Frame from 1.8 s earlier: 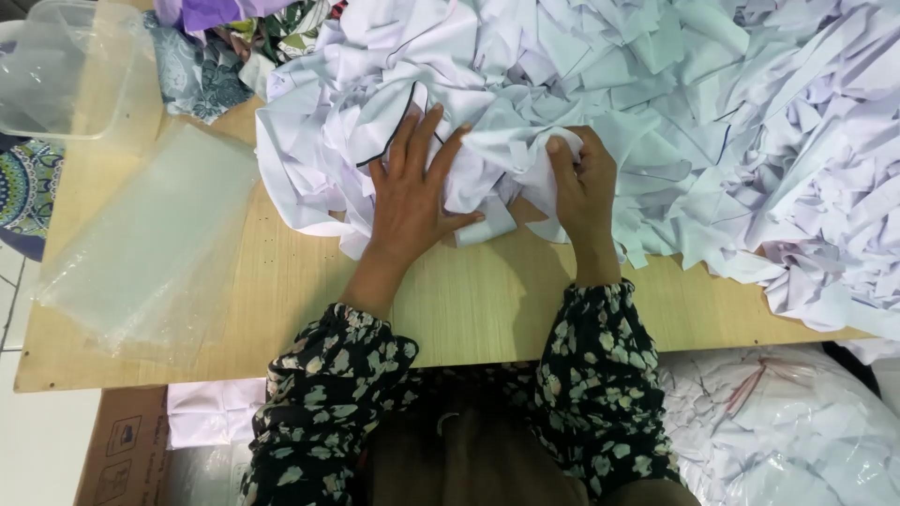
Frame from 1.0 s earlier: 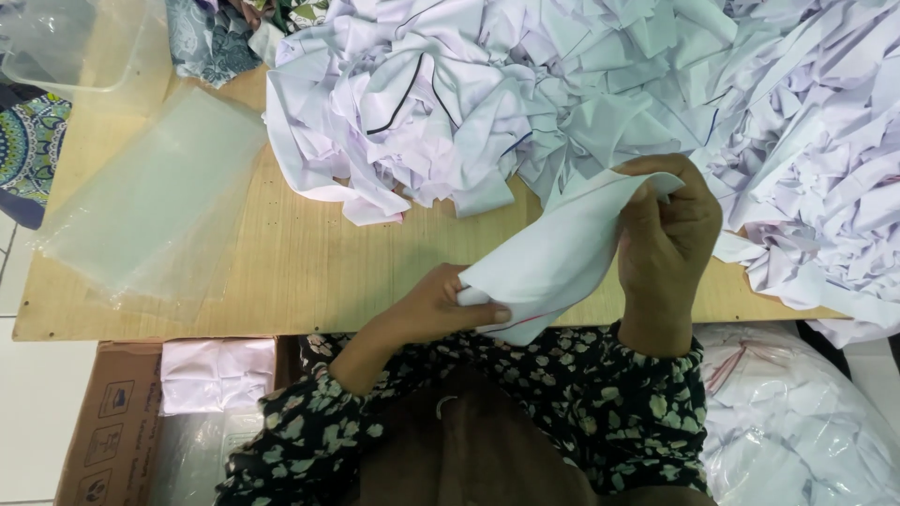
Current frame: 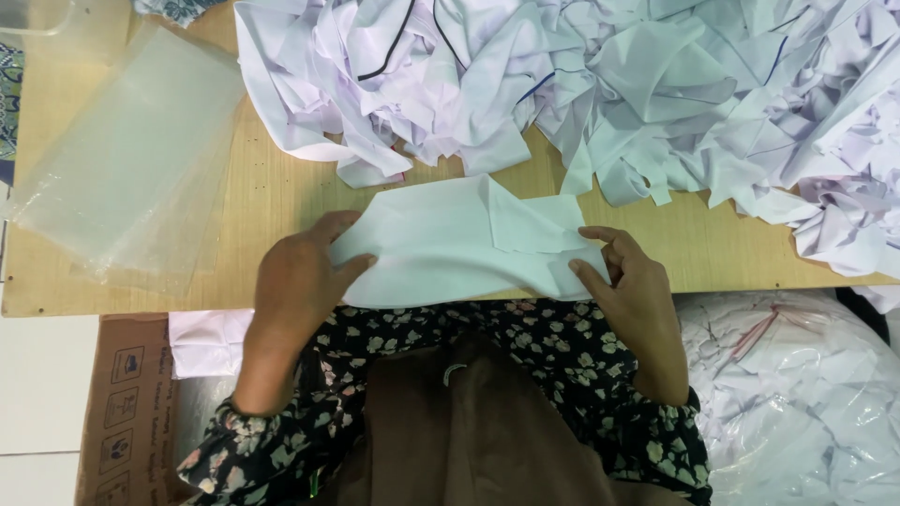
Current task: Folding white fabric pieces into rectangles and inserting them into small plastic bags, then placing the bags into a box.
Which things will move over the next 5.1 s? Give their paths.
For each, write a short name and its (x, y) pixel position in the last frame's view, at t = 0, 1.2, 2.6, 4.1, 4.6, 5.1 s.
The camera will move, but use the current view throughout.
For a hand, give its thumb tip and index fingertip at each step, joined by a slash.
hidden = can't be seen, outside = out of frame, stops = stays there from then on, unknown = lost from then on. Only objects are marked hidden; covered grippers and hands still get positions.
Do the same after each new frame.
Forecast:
white fabric piece: (464, 245) (434, 245) (446, 245) (452, 265) (452, 272) (448, 273)
left hand: (366, 260)/(354, 221) (416, 294)/(405, 234) (362, 252)/(350, 228) (346, 223)/(367, 232) (336, 251)/(357, 261) (355, 248)/(351, 243)
right hand: (581, 262)/(588, 237) (470, 302)/(481, 226) (541, 234)/(544, 209) (569, 214)/(545, 219) (564, 244)/(537, 254) (531, 243)/(542, 240)

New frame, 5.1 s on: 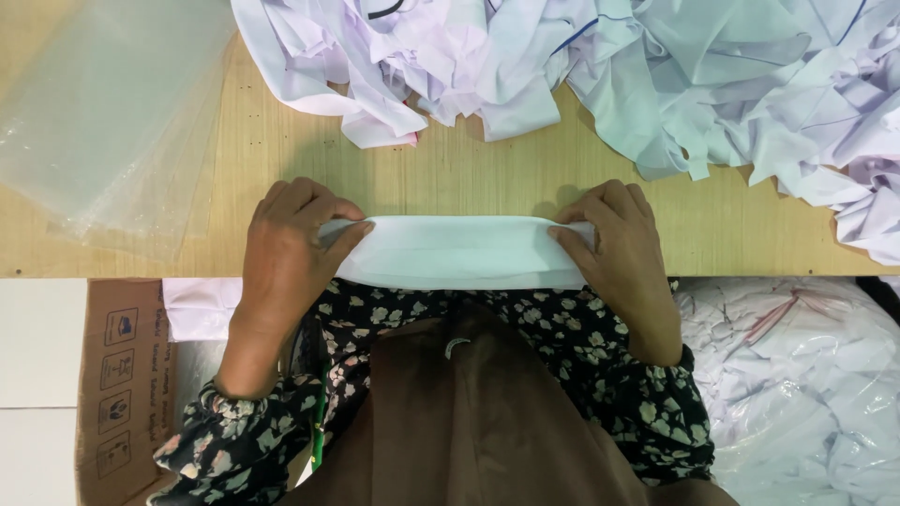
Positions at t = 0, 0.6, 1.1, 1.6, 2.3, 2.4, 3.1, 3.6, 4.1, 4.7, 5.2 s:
white fabric piece: (461, 252) (458, 219) (460, 219) (456, 221) (498, 219) (520, 222) (502, 225) (512, 224) (525, 232) (523, 235) (508, 246)
left hand: (362, 221)/(358, 215) (358, 190)/(353, 184) (360, 188)/(355, 184) (358, 189)/(356, 182) (423, 195)/(429, 169) (456, 198)/(462, 163) (468, 195)/(482, 174) (467, 193)/(480, 175) (480, 271)/(485, 245) (508, 242)/(513, 214) (505, 239)/(516, 200)
right hand: (552, 223)/(564, 220) (467, 259)/(497, 164) (545, 242)/(553, 226) (452, 280)/(463, 196) (405, 306)/(444, 173) (409, 286)/(472, 161) (556, 199)/(544, 174) (556, 194)/(560, 162) (522, 189)/(526, 174) (534, 186)/(536, 172) (535, 228)/(511, 219)

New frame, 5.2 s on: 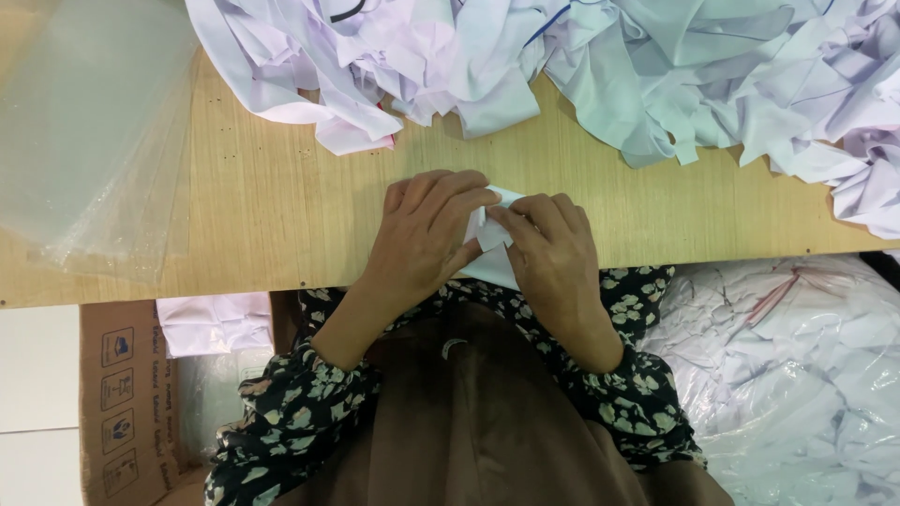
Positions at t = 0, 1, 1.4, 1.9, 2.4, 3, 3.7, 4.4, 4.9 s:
white fabric piece: (492, 239) (513, 224) (515, 218) (478, 204) (411, 179) (402, 179) (407, 179) (394, 187) (384, 179)
left hand: (489, 233)/(496, 192) (490, 240)/(482, 222) (492, 207)/(490, 180) (450, 204)/(449, 188) (369, 171)/(369, 170) (380, 189)/(379, 172) (386, 199)/(374, 168) (332, 239)/(300, 203) (75, 267)/outside
right hand: (519, 219)/(494, 211) (520, 236)/(522, 227) (521, 208)/(531, 194) (492, 191)/(491, 179) (429, 154)/(427, 131) (400, 251)/(420, 156) (401, 257)/(421, 158) (379, 272)/(388, 177) (140, 289)/(101, 261)

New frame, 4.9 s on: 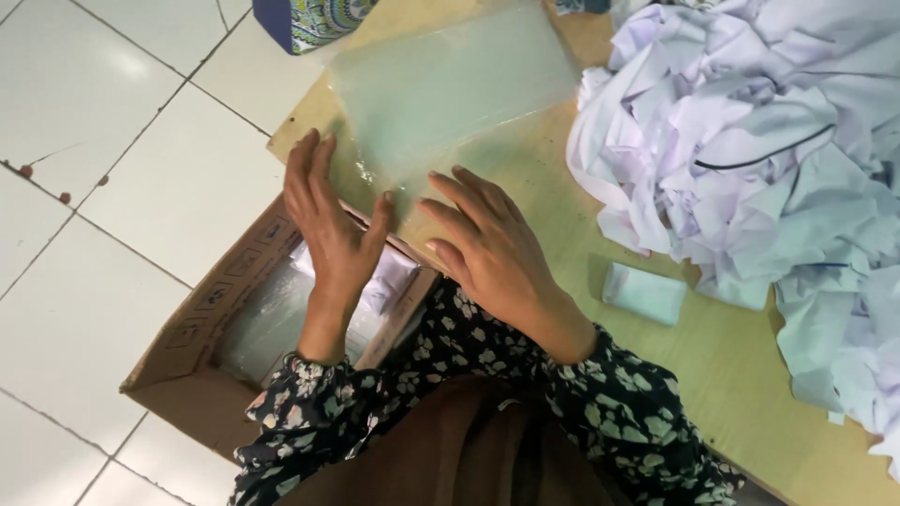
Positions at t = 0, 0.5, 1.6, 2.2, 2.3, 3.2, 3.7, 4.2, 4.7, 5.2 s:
white fabric piece: (644, 294) (644, 294) (616, 283) (641, 307) (670, 320) (672, 364) (658, 359) (735, 361) (701, 378) (667, 358)
small clear plastic bag: (450, 98) (447, 80) (499, 201) (557, 248) (566, 252) (627, 284) (627, 284) (621, 281) (621, 282) (652, 326)
left hand: (387, 192)/(335, 137) (397, 189)/(340, 134) (483, 286)/(475, 280) (569, 337)/(571, 333) (592, 342)/(596, 338) (689, 379)/(698, 358) (685, 360)/(693, 351) (684, 380)/(695, 337) (677, 348)/(679, 350) (728, 410)/(728, 406)
right hand: (425, 243)/(418, 204) (378, 152)/(386, 146) (627, 265)/(607, 240) (656, 316)/(658, 297) (689, 325)/(699, 302) (712, 387)/(725, 361) (700, 390)/(707, 377) (770, 393)/(800, 386) (736, 407)/(757, 391) (711, 385)/(722, 375)

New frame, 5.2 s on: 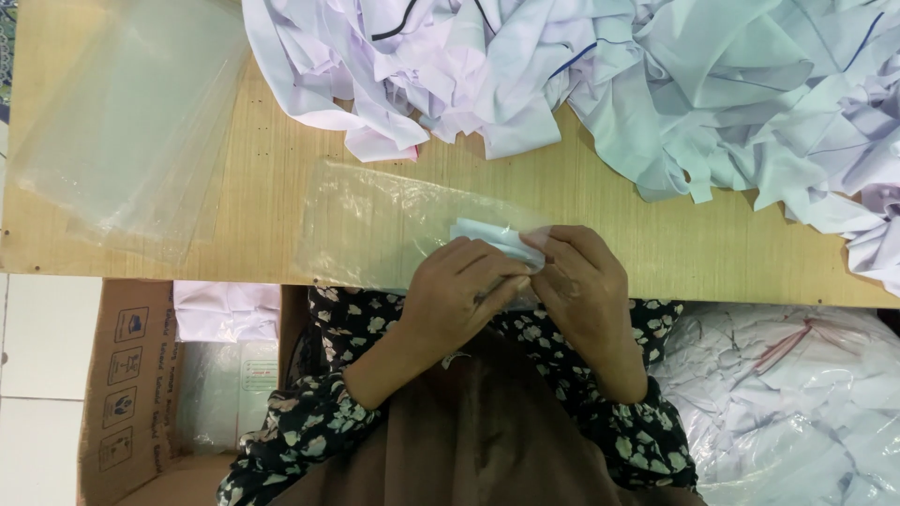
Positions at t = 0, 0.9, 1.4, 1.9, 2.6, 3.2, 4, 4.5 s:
white fabric piece: (498, 243) (494, 207) (444, 214) (432, 237) (441, 228) (439, 257) (419, 263) (417, 264)
small clear plastic bag: (419, 232) (477, 265) (491, 196) (469, 183) (471, 159) (407, 192) (402, 206) (393, 200)
left hand: (527, 271)/(528, 266) (507, 229)/(513, 205) (485, 233)/(470, 166) (455, 218)/(428, 194) (472, 248)/(463, 221) (389, 194)/(387, 190) (292, 160)/(292, 164) (343, 214)/(303, 217)
right hand: (527, 249)/(525, 235) (571, 220)/(581, 191) (532, 211)/(543, 208) (488, 230)/(500, 213) (465, 232)/(472, 233) (484, 252)/(491, 193) (404, 328)/(396, 235) (404, 327)/(400, 236)

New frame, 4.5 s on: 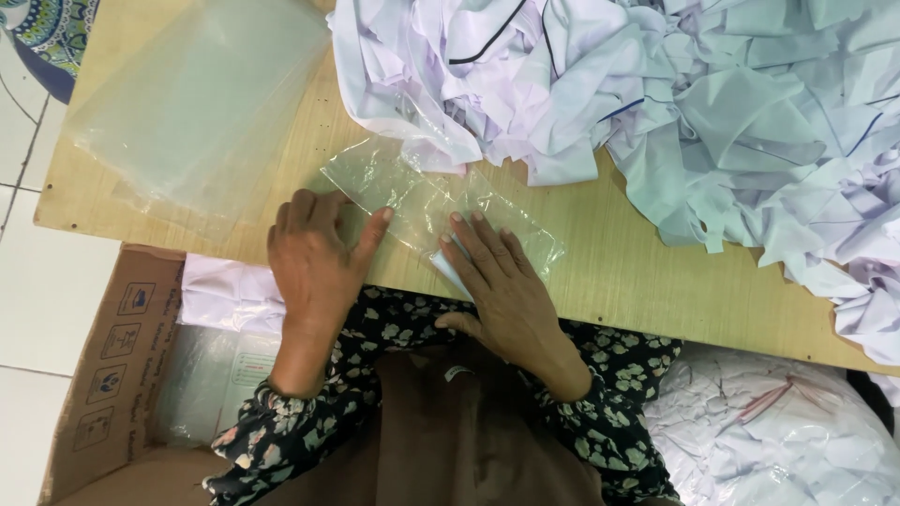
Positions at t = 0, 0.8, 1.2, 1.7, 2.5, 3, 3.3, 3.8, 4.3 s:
white fabric piece: (453, 267) (467, 273) (329, 222) (330, 194) (287, 180) (303, 182) stops
small clear plastic bag: (439, 204) (441, 216) (359, 149) (363, 140) (338, 121) (347, 124) stops
white fabric piece: hidden hidden hidden hidden hidden (567, 177) (637, 196) (598, 228) (538, 250)
left hand: (392, 209)/(349, 207) (444, 241)/(392, 180) (331, 159)/(287, 44) (393, 225)/(386, 174) (380, 208)/(398, 168) (518, 259)/(533, 222) (517, 259)/(530, 225) (537, 294)/(554, 210) (524, 276)/(534, 262)
right hand: (430, 327)/(441, 238) (507, 235)/(530, 189) (418, 256)/(421, 200) (402, 265)/(399, 226) (558, 212)/(559, 207) (571, 192)/(583, 189) (685, 202)/(685, 202) (571, 261)/(551, 249) (575, 286)/(571, 271)

